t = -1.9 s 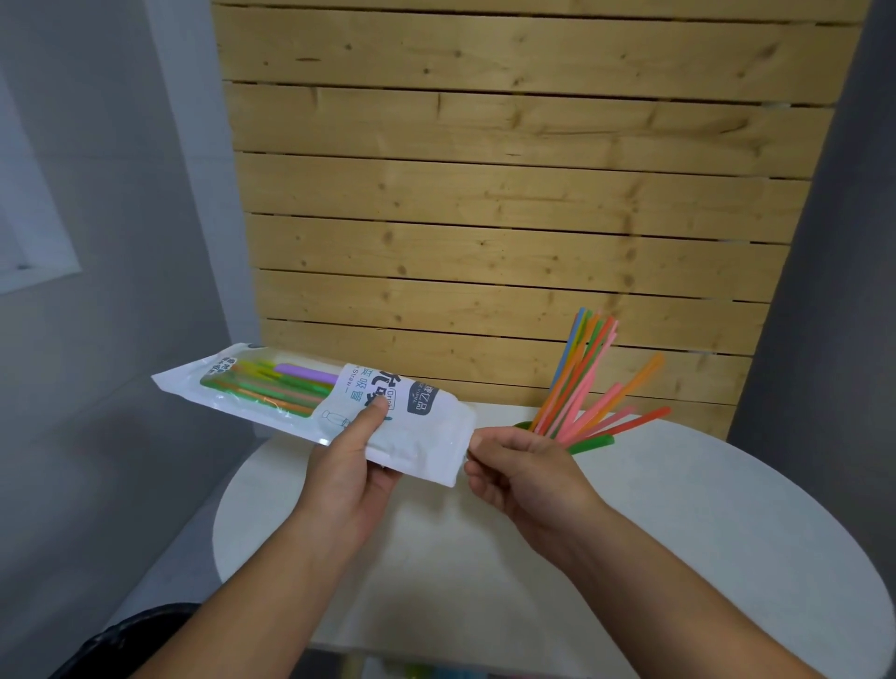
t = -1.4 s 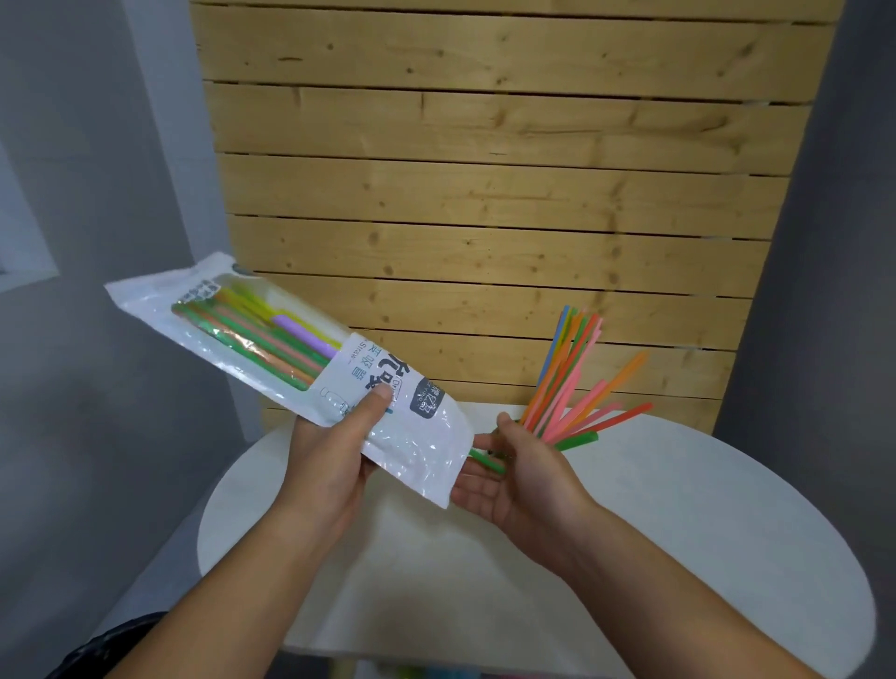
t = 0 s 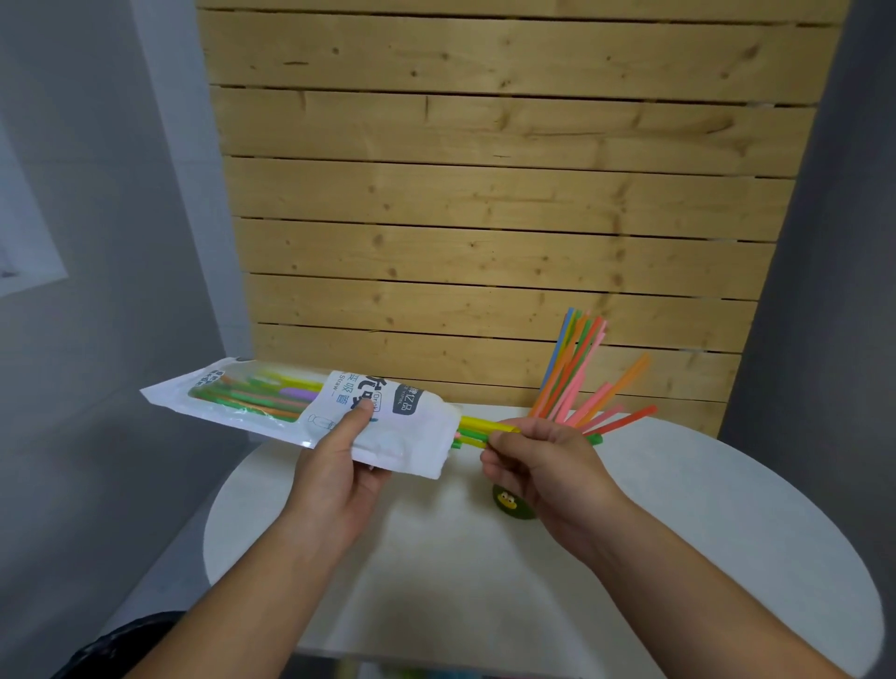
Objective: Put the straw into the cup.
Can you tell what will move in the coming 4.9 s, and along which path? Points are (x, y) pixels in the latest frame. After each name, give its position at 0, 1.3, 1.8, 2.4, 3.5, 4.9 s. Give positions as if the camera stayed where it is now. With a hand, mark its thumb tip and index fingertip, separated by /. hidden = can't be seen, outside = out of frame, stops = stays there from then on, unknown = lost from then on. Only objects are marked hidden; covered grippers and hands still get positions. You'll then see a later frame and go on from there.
white plastic straw package: (308, 412) (311, 424) (296, 429) (284, 433) (297, 439) (294, 435)
bunch of yellow and green straws: (483, 430) (501, 407) (528, 412) (544, 418) (621, 414) (577, 415)
left hand: (379, 402)/(372, 385) (381, 405)/(378, 392) (365, 410)/(361, 399) (357, 415)/(351, 405) (371, 426)/(362, 416) (369, 425)/(364, 413)
right hand: (488, 436)/(483, 433) (506, 391)/(490, 409) (554, 391)/(534, 418) (581, 401)/(559, 415) (651, 381)/(641, 407) (561, 396)/(565, 423)

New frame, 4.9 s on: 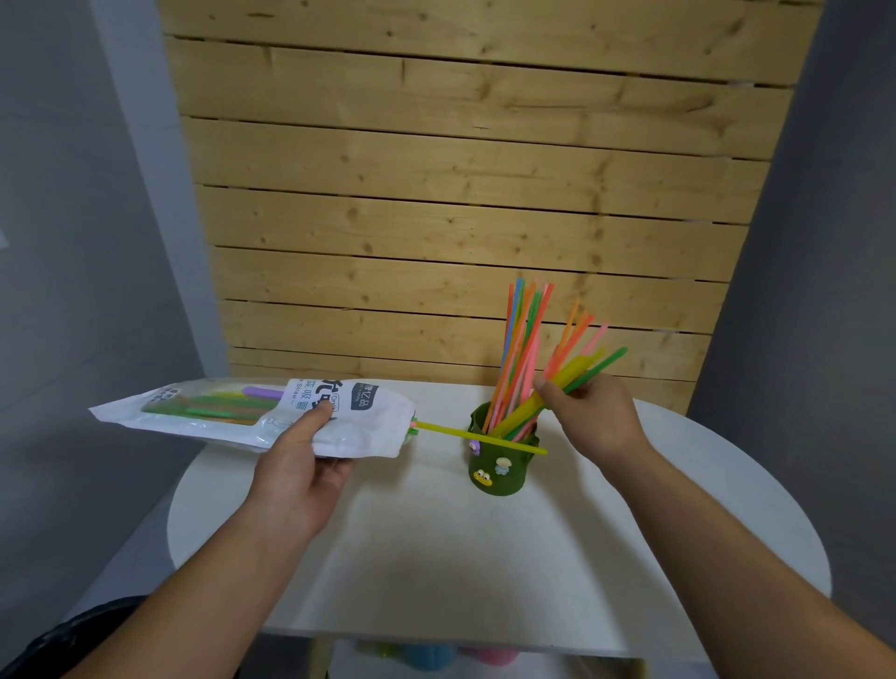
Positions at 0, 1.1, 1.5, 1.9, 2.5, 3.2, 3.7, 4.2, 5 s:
white plastic straw package: (262, 414) (266, 358) (275, 348) (283, 392) (297, 409) (284, 407) (277, 406) (284, 412) (257, 417)
bunch of yellow and green straws: (553, 392) (565, 408) (565, 408) (565, 408) (565, 408) (565, 408) (565, 408) (565, 408) hidden
bunch of yellow, green and pink straws: hidden (474, 432) (471, 446) (461, 429) (465, 425) (464, 420) (464, 413) (470, 399) (497, 398)
left hand: (341, 404)/(336, 392) (359, 377)/(343, 347) (370, 378)/(355, 349) (362, 391)/(352, 374) (372, 401)/(364, 390) (363, 396)/(355, 385) (356, 393)/(349, 380) (360, 397)/(357, 385) (329, 399)/(323, 393)
right hand: (537, 374)/(541, 401) (490, 419)/(459, 453) (469, 427)/(448, 444) (466, 421)/(461, 431) (480, 422)/(460, 414) (481, 412)/(483, 402) (468, 411)/(491, 406) (470, 380)/(453, 398) (538, 371)/(512, 388)

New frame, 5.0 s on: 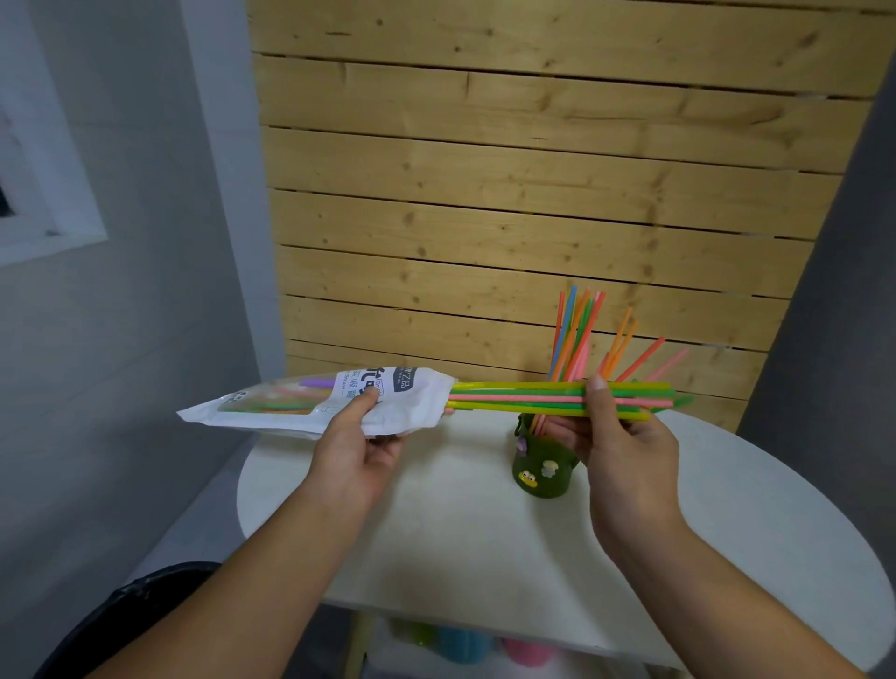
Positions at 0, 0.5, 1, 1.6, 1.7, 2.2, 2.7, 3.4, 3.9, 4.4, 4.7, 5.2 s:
white plastic straw package: (325, 403) (321, 408) (338, 403) (353, 406) (353, 407) (356, 406) (352, 404) (355, 404) (359, 396) (349, 367) (342, 343) (340, 401)
bunch of yellow, green and pink straws: (557, 399) (588, 414) (662, 413) (680, 408) (689, 406) (666, 405) (607, 396) (612, 404) stops
left hand: (389, 392)/(383, 385) (392, 395)/(382, 388) (412, 396)/(398, 389) (427, 401)/(416, 393) (427, 400)/(415, 394) (430, 401)/(419, 393) (421, 402)/(413, 394) (425, 400)/(417, 388) (428, 393)/(419, 380) (418, 385)/(411, 361) (415, 379)/(408, 356) (400, 405)/(398, 395)
right hand: (597, 376)/(569, 391) (648, 394)/(625, 404) (700, 391)/(678, 401) (707, 373)/(698, 396) (715, 373)/(707, 395) (683, 373)/(676, 399) (614, 371)/(611, 397) (596, 400)/(603, 407) (512, 466)/(508, 515) (499, 417)/(469, 419) (490, 431)/(470, 438) (488, 429)/(478, 450)

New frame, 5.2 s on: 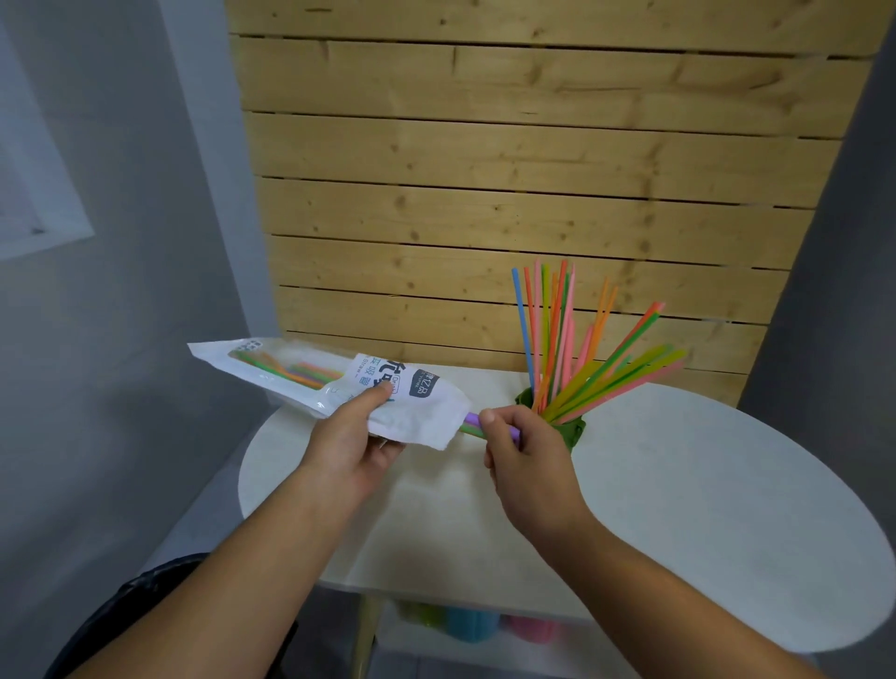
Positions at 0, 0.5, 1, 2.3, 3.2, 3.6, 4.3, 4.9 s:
white plastic straw package: (336, 388) (337, 397) (339, 394) (343, 390) (354, 406) (337, 405) stops
bunch of purple, pink and green straws: (483, 427) (482, 435) (481, 431) (513, 437) (545, 428) (571, 416) (641, 404) (643, 391)
left hand: (397, 390)/(394, 380) (395, 399)/(393, 392) (397, 396)/(396, 387) (403, 396)/(400, 389) (415, 405)/(411, 396) (403, 398)/(398, 392) stops
right hand: (486, 410)/(476, 432) (468, 436)/(478, 406) (483, 428)/(474, 419) (536, 437)/(536, 426) (560, 405)/(531, 427) (601, 394)/(572, 404) (687, 384)/(658, 391) (688, 370)/(666, 377)

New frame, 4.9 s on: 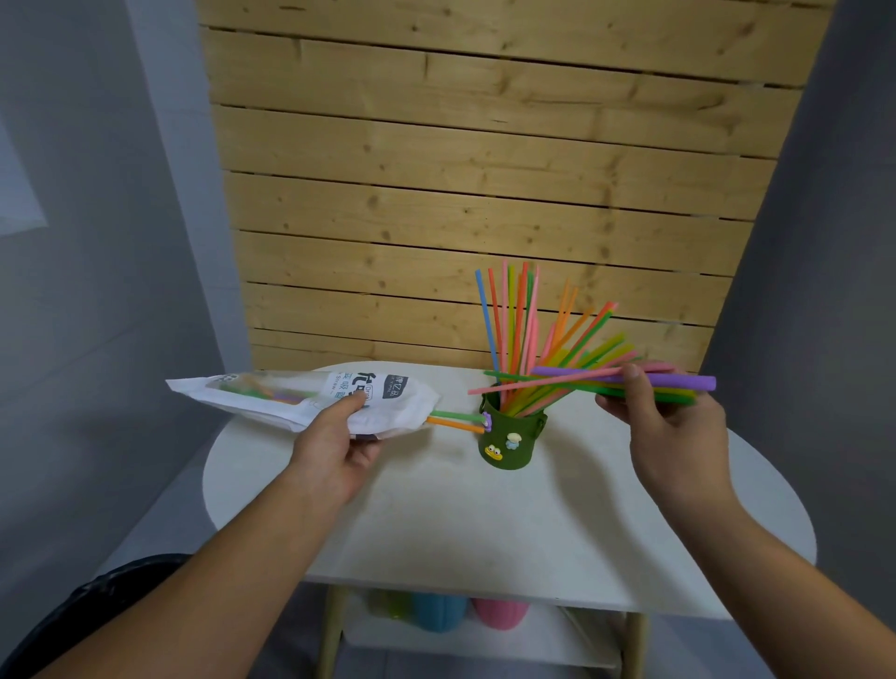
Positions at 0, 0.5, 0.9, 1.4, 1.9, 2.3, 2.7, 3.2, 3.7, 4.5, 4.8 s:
white plastic straw package: (308, 400) (313, 399) (326, 405) (326, 403) (325, 402) (325, 401) (324, 400) (320, 396) (326, 375) (330, 391) (332, 399)
bunch of purple, pink and green straws: (595, 382) (615, 379) (597, 392) (574, 374) (564, 371) (565, 376) (562, 376) (571, 379) stops
bunch of orange, blue and green straws: hidden hidden hidden hidden hidden hidden hidden hidden (485, 445) (471, 437) (472, 433)
left hand: (375, 394)/(369, 388) (380, 398)/(373, 390) (392, 404)/(386, 396) (391, 403)/(384, 394) (388, 403)/(382, 394) (390, 401)/(382, 394) (387, 402)/(383, 394) (386, 399)/(380, 389) (393, 381)/(388, 363) (392, 393)/(389, 382) (393, 402)/(387, 389)
right hand: (636, 363)/(616, 370) (640, 361)/(628, 373) (589, 378)/(586, 391) (569, 358)/(567, 384) (546, 357)/(543, 370) (556, 369)/(548, 381) (532, 388)/(538, 390) (507, 437)/(504, 465) (484, 410)/(472, 431) (479, 419)/(474, 427) (478, 416)/(479, 424)

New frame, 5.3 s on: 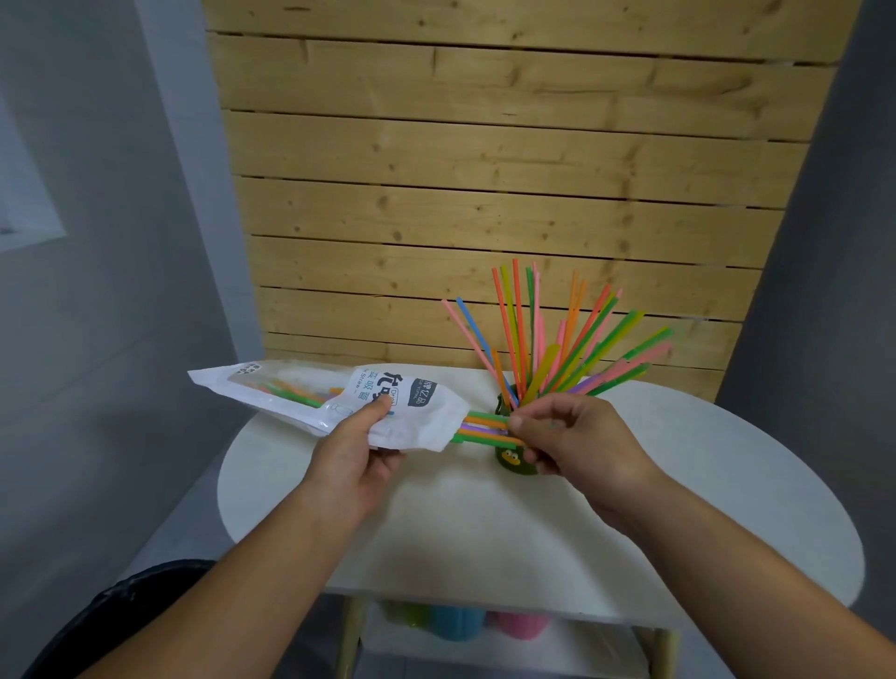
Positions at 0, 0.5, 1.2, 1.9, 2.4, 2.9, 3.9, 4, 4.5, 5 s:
white plastic straw package: (335, 402) (328, 399) (321, 405) (304, 414) (330, 411) (335, 409) (339, 396) (341, 397) (338, 392) (330, 356)
bunch of orange, blue and green straws: (490, 430) (511, 427) (519, 405) (595, 408) (641, 390) (606, 389) (579, 379) (572, 383) (553, 385) (553, 385)
left hand: (398, 402)/(384, 387) (396, 397)/(388, 388) (389, 402)/(383, 392) (376, 402)/(366, 396) (399, 412)/(387, 406) (405, 415)/(393, 405) (407, 399)/(399, 384) (408, 399)/(400, 383) (407, 398)/(397, 378) (402, 388)/(394, 362)
right hand: (512, 420)/(509, 426) (528, 424)/(526, 430) (521, 382)/(489, 390) (659, 384)/(617, 392) (672, 368)/(647, 375) (610, 365)/(594, 390) (557, 374)/(555, 388) (548, 379)/(551, 389) (538, 436)/(560, 413) (510, 442)/(475, 468)

